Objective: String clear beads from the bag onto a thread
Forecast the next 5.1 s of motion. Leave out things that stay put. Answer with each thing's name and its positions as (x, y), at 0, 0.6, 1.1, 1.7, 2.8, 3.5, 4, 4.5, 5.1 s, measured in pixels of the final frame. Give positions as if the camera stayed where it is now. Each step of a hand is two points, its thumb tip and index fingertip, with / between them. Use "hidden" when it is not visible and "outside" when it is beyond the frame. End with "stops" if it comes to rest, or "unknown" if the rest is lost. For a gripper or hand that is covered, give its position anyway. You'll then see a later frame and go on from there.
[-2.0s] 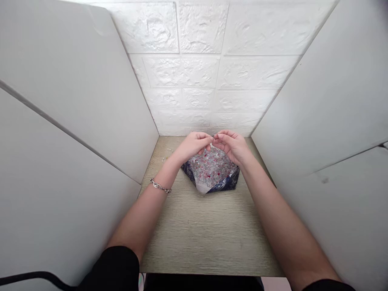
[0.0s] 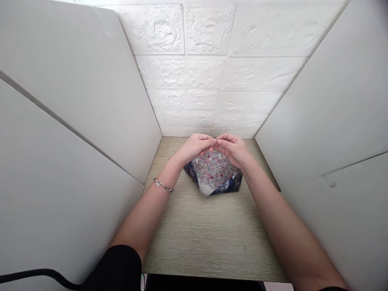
left hand: (217, 141)/(213, 149) (216, 139)/(216, 146) (217, 140)/(216, 146) (216, 138)/(215, 146) (216, 135)/(215, 142) (216, 132)/(214, 142) (215, 136)/(213, 143) (215, 133)/(213, 143) (215, 133)/(217, 140)
right hand: (218, 142)/(218, 140) (215, 143)/(215, 142) (224, 134)/(222, 137) (214, 142)/(212, 141) (221, 134)/(221, 134) (218, 137)/(218, 134) (215, 140)/(210, 139) (218, 135)/(214, 134) (218, 135)/(216, 135)

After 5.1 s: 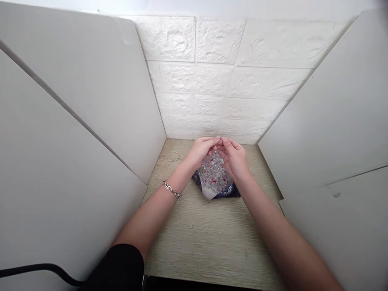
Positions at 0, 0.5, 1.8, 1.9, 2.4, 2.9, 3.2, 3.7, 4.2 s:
right hand: (224, 139)/(221, 140) (224, 140)/(222, 140) (225, 140)/(223, 141) (224, 141)/(222, 140) (224, 142)/(220, 141) (224, 143)/(218, 144) (225, 143)/(221, 147) (234, 135)/(229, 146) (229, 138)/(226, 136)

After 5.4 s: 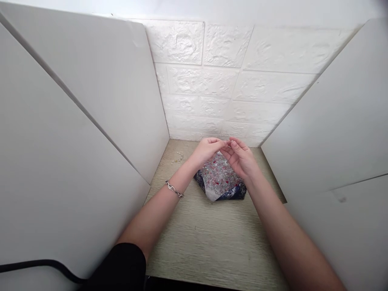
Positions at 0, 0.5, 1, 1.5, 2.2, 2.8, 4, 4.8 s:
right hand: (232, 143)/(231, 139) (232, 142)/(231, 139) (233, 142)/(232, 138) (232, 142)/(231, 139) (227, 144)/(226, 141) (229, 143)/(225, 145) (228, 143)/(226, 143) (230, 142)/(229, 141)

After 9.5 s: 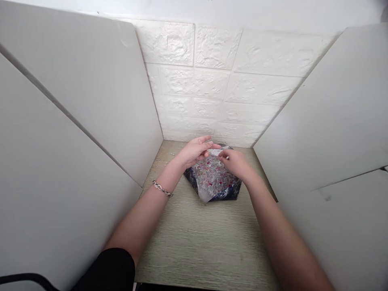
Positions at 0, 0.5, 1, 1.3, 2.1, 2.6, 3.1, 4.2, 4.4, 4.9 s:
left hand: (214, 143)/(213, 135) (211, 140)/(210, 143) (213, 143)/(203, 146) (219, 146)/(208, 151) (220, 144)/(219, 149) stops
right hand: (222, 158)/(218, 159) (214, 173)/(213, 177) (213, 172)/(212, 177) (212, 173)/(210, 176) (220, 145)/(221, 144) stops

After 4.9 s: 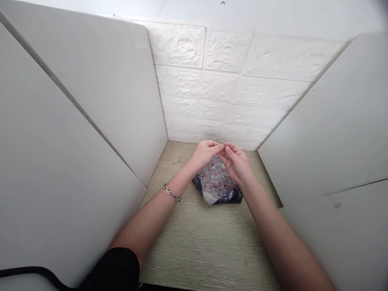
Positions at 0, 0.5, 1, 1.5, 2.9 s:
thin clear beading thread: (224, 146) (223, 146) (223, 147) (226, 146) (183, 117)
left hand: (226, 146)/(224, 151) (226, 146)/(223, 151) (226, 145)/(223, 152) (227, 142)/(230, 152) (175, 104)/(186, 115)
right hand: (226, 147)/(227, 146) (226, 147)/(226, 146) (225, 147)/(223, 146) (230, 146)/(225, 150) (339, 118)/(330, 117)

